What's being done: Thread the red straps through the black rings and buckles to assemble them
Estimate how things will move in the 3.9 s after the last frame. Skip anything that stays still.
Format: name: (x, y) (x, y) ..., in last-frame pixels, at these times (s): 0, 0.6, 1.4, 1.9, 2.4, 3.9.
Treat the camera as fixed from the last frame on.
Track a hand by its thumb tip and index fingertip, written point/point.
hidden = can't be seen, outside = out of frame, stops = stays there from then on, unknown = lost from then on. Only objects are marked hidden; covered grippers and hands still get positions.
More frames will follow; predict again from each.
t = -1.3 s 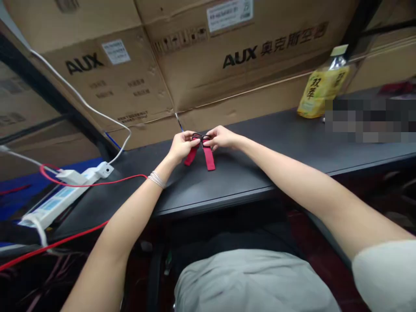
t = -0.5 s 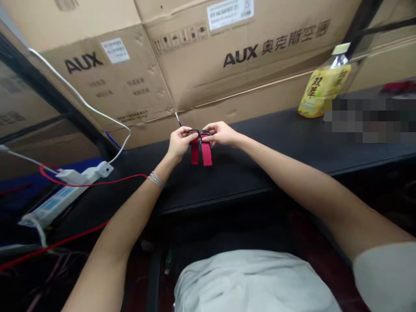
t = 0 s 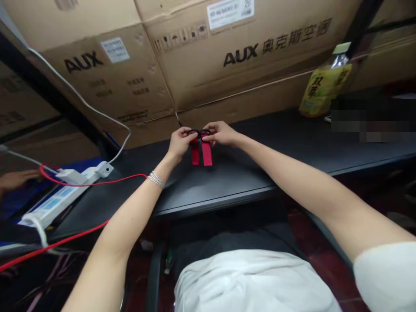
red strap with black ring and buckle: (196, 151) (197, 152) (195, 154) (198, 153) (196, 155) (195, 160)
left hand: (199, 135)/(193, 133) (200, 134)/(193, 133) (201, 133)/(194, 134) (199, 134)/(197, 136) (199, 135)/(199, 136) (205, 142)/(199, 141)

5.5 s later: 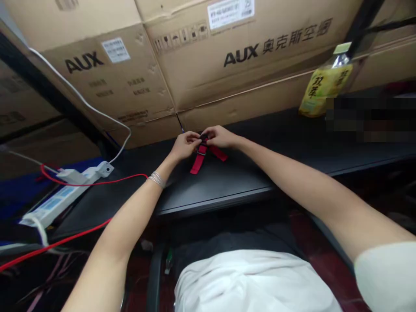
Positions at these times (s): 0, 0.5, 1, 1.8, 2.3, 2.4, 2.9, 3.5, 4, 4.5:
red strap with black ring and buckle: (216, 152) (217, 152) (216, 152) (218, 152) (219, 154) (219, 155) (217, 157) (217, 157) (219, 157) (224, 157)
right hand: (206, 145)/(200, 139) (205, 145)/(199, 138) (204, 145)/(198, 139) (202, 149)/(198, 140) (203, 151)/(197, 140) (203, 151)/(197, 140) (201, 152)/(196, 140) (201, 151)/(196, 138) (201, 151)/(197, 138) (202, 147)/(197, 141)

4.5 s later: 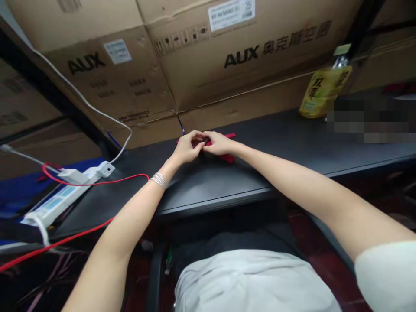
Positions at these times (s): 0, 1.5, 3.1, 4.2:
red strap with black ring and buckle: (224, 157) (221, 151) (213, 151) (213, 146)
left hand: (204, 144)/(206, 138) (203, 143)/(201, 147) (204, 147)/(201, 153) (202, 146)/(200, 149)
right hand: (203, 148)/(198, 141) (203, 147)/(200, 144) (204, 155)/(206, 158) (206, 148)/(202, 147)

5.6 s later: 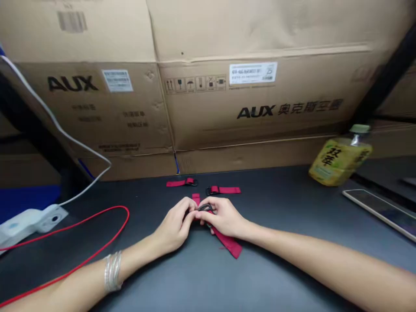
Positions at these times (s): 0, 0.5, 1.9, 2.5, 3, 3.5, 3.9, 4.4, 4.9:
red strap with black ring and buckle: (196, 200) (197, 204) (196, 213) (195, 214) (192, 219) (191, 219) (193, 223) stops
red strap with black ring and buckle: (224, 238) (211, 241) (208, 237) (208, 237) (206, 238) stops
right hand: (194, 216)/(196, 214) (204, 204)/(206, 214) (200, 201)/(207, 210) (201, 203)/(205, 209) (205, 210)/(211, 215) (203, 219)/(209, 223) stops

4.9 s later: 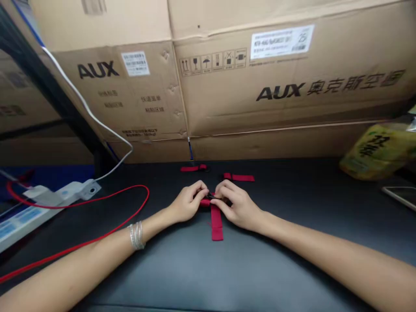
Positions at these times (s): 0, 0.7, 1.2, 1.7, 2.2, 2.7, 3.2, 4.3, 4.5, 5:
red strap with black ring and buckle: (205, 203) (205, 202) (205, 202) (205, 203) (204, 201) (200, 197) (203, 199) (201, 214) stops
left hand: (208, 190)/(205, 197) (208, 189)/(205, 197) (208, 190)/(205, 197) (208, 189)/(206, 197) (206, 188)/(204, 196) (203, 183)/(201, 191) (206, 185)/(203, 192) (216, 199)/(209, 200) (216, 200)/(211, 201) (211, 203)/(209, 203)

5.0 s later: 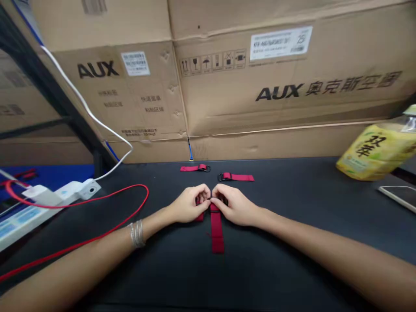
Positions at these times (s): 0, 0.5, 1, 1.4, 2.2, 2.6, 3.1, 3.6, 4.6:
red strap with black ring and buckle: (200, 215) (200, 215) (201, 214) (200, 215) (200, 215) (200, 215) (200, 215) (200, 215) (209, 193)
red strap with black ring and buckle: (216, 224) (217, 222) (225, 218) (227, 223) (225, 223) (224, 223) (224, 224) (224, 224) (235, 210)
right hand: (213, 200)/(216, 202) (212, 197)/(214, 202) (215, 190)/(219, 198) (214, 197)/(219, 203) (215, 197)/(218, 203) (215, 197)/(218, 203) (214, 198)/(217, 203) (214, 197)/(217, 203) (216, 183)/(219, 191)

